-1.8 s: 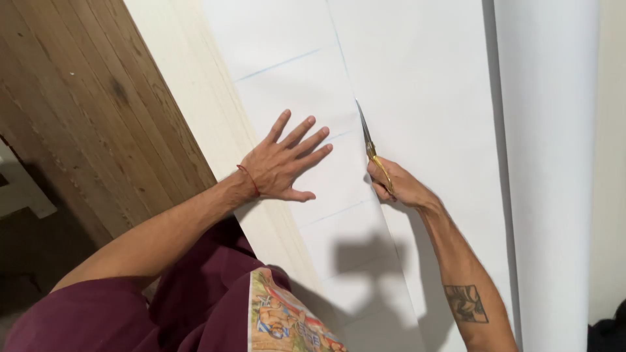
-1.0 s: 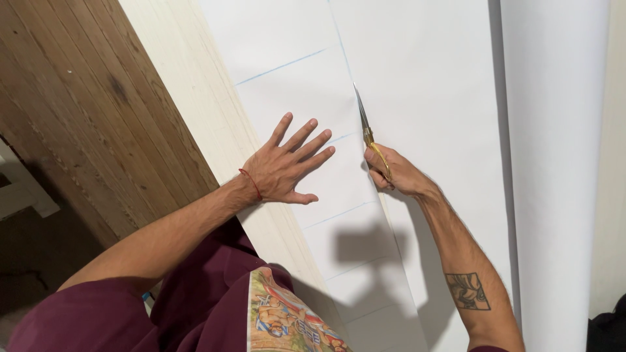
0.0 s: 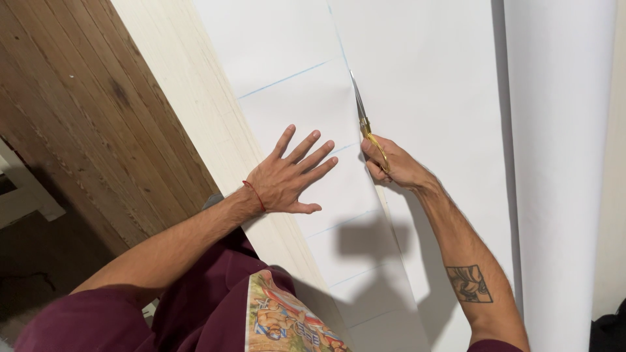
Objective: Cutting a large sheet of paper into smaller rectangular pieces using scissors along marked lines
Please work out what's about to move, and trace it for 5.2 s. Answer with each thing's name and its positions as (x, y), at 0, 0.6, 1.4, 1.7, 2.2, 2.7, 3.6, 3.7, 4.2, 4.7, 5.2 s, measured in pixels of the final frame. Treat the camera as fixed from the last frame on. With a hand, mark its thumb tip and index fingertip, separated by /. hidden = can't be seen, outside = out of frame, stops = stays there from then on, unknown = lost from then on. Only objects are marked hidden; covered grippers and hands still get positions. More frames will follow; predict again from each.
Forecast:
gold-handled scissors: (366, 127) (364, 118) (360, 108) (356, 102) (352, 88) (353, 119) (353, 105) (353, 104) (354, 104) (350, 99) (346, 85)
left hand: (323, 209)/(340, 159) (323, 209)/(340, 161) (322, 210)/(338, 164) (320, 208)/(336, 162) (316, 202)/(333, 155) (307, 144)/(322, 91) (309, 148)/(328, 94) stops
right hand: (364, 139)/(366, 156) (361, 131)/(363, 148) (357, 121)/(359, 140) (352, 113)/(354, 132) (351, 96)/(346, 116) (349, 131)/(351, 149) (350, 116)/(354, 136) (350, 115)/(353, 136) (350, 115)/(354, 136) (344, 109)/(349, 131) (339, 96)/(342, 118)

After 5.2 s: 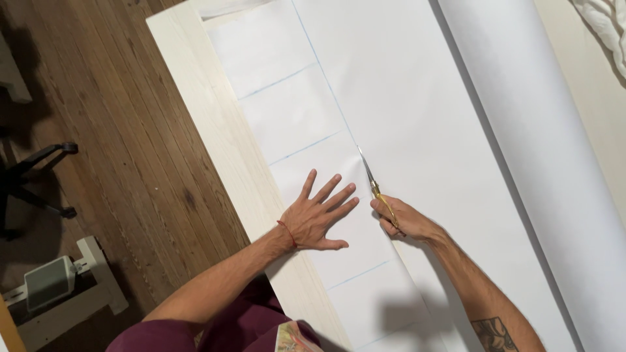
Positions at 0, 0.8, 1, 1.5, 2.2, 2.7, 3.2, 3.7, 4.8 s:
gold-handled scissors: (377, 190) (371, 176) (370, 173) (366, 164) (358, 150) (353, 137) (347, 125) (341, 112) (330, 88)
right hand: (372, 199)/(376, 215) (366, 184)/(370, 201) (365, 182)/(369, 199) (361, 171)/(365, 189) (353, 158)/(357, 176) (348, 146)/(352, 164) (340, 135)/(356, 151) (334, 122)/(348, 139) (323, 97)/(339, 115)

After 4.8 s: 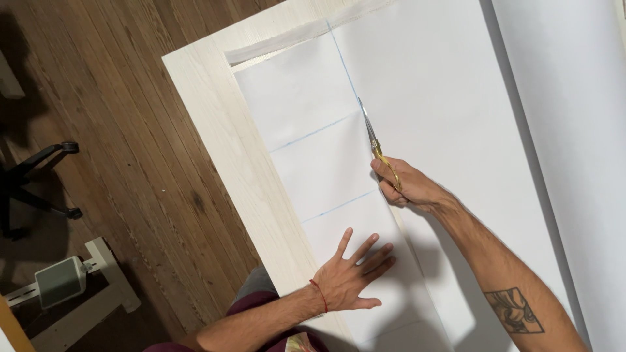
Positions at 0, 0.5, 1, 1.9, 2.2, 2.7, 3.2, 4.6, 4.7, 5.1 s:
gold-handled scissors: (377, 149) (372, 136) (367, 124) (358, 101) (353, 89) (347, 76) (344, 66) outside outside outside
left hand: (380, 304)/(393, 260) (379, 303)/(392, 259) (378, 303)/(391, 259) (373, 306)/(391, 260) (379, 269)/(389, 259) (387, 267)/(390, 255) (385, 266)/(390, 257) outside outside outside
right hand: (370, 161)/(385, 177) (365, 148)/(382, 165) (360, 134)/(377, 153) (353, 110)/(369, 132) (347, 101)/(367, 121) (340, 86)/(362, 107) (335, 73)/(356, 95) outside outside outside

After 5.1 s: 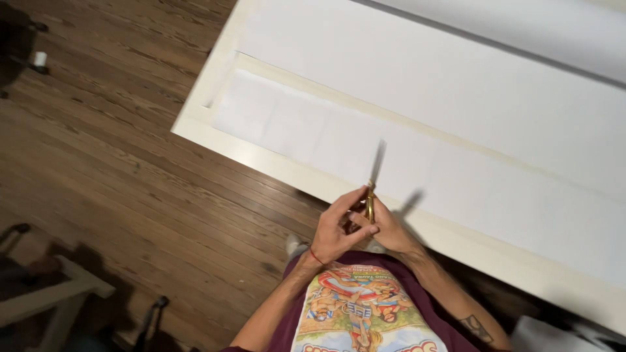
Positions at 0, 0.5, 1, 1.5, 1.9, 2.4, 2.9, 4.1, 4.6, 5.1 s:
gold-handled scissors: (372, 188) (287, 179) (260, 181) (252, 168) (256, 170) (255, 169) (252, 166) (252, 147) (251, 139) (250, 130)
white paper strip with blue lines: (430, 171) (430, 171) (430, 171) (430, 171) (430, 171) (430, 171) (430, 171) (317, 118) (320, 120) (324, 122)
left hand: (378, 229)/(365, 186) (267, 173)/(270, 164) (249, 138)/(247, 134) (249, 137)/(249, 137) (245, 135)/(247, 136) (248, 137)/(251, 137) (248, 137)/(251, 138) (240, 135)/(247, 136) (244, 135)/(247, 137) (246, 135)/(248, 138)
right hand: (346, 211)/(349, 201) (285, 184)/(274, 198) (249, 184)/(243, 200) (241, 171)/(233, 182) (246, 173)/(240, 183) (245, 173)/(239, 183) (242, 169)/(238, 180) (243, 149)/(238, 164) (244, 139)/(238, 156) (243, 129)/(238, 148)

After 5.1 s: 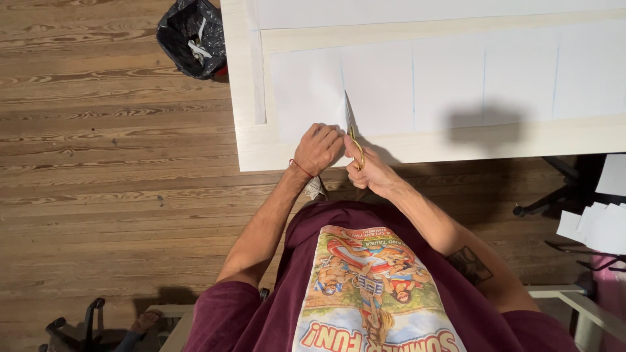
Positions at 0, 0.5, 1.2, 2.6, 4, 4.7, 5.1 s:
gold-handled scissors: (352, 132) (351, 131) (350, 116) (345, 80) (422, 166) (415, 157) (416, 157)
white paper strip with blue lines: (450, 83) (450, 82) (449, 81) (520, 73) stops
left hand: (343, 137)/(342, 138) (352, 154)/(346, 142) (353, 158)/(347, 141) (356, 157)/(350, 138) (406, 130)/(406, 123) stops
right hand: (348, 136)/(345, 158) (346, 135)/(346, 158) (343, 120)/(341, 141) (337, 83)/(337, 103) (424, 175)/(408, 187) (414, 166)/(399, 179) (417, 166)/(402, 180)

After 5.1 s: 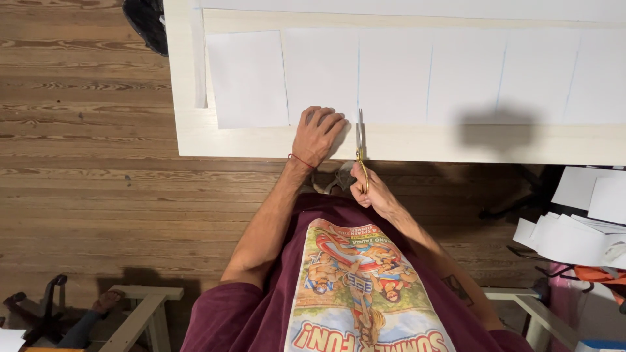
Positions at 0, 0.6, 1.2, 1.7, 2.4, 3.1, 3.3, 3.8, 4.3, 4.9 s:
gold-handled scissors: (361, 154) (360, 153) (359, 147) (358, 141) (358, 129) (359, 125) (359, 124) (360, 114) (358, 104) (358, 82)
left hand: (343, 124)/(345, 122) (342, 124)/(345, 121) (341, 124)/(343, 122) (341, 125)/(343, 121) (342, 125)/(341, 121) (353, 139)/(351, 125) stops
right hand: (358, 163)/(347, 176) (354, 163)/(346, 175) (357, 156)/(348, 170) (356, 149)/(348, 166) (356, 136)/(348, 155) (356, 129)/(349, 148) (356, 130)/(348, 151) (355, 115)/(350, 141) (353, 106)/(350, 131) (352, 85)/(349, 108)

